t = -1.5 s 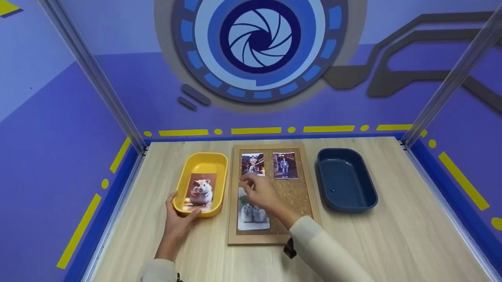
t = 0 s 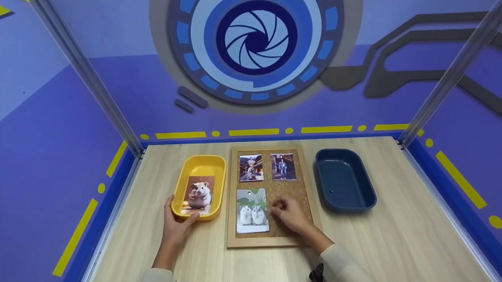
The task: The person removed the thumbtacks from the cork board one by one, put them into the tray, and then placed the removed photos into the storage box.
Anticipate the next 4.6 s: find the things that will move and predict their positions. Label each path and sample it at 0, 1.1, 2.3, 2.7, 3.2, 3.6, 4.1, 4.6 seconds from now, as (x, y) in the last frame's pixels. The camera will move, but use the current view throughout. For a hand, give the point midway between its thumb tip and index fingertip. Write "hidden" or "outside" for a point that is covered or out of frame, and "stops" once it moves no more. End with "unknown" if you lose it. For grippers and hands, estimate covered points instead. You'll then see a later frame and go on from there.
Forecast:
left hand: (188, 205) (251, 214) stops
right hand: (275, 210) (270, 212) (261, 203) (260, 202) (258, 200) (256, 200) stops

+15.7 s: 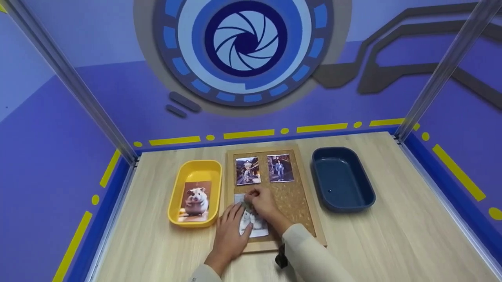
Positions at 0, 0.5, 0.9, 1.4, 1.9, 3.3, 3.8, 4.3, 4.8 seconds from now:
small metal thumbtack: (246, 197) (261, 193) (297, 180) (330, 179) hidden hidden hidden (339, 196) (339, 196)
right hand: (250, 198) (265, 196) (300, 183) (333, 182) (343, 196) (336, 173) (316, 174) (288, 193) (274, 208)

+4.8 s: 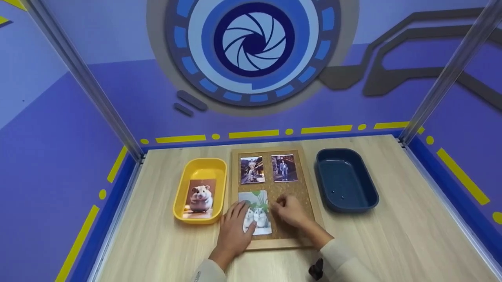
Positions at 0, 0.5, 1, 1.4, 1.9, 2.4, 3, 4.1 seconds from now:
left hand: (256, 215) (256, 215) (256, 215) (255, 215) (256, 215) (255, 215) (252, 217) (189, 204)
right hand: (278, 207) (272, 207) (267, 210) (263, 208) (266, 208) stops

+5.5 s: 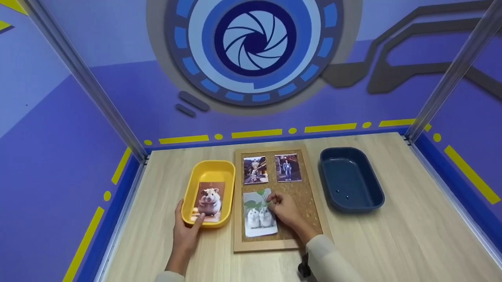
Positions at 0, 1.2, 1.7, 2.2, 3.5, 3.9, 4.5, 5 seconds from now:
photo of two white hamsters: (260, 212) (261, 211) (259, 206) (251, 199) (238, 196) (234, 198) (223, 196) (215, 197)
right hand: (271, 207) (272, 205) (271, 201) (264, 195) (253, 192) (247, 193) (235, 193) (225, 194)

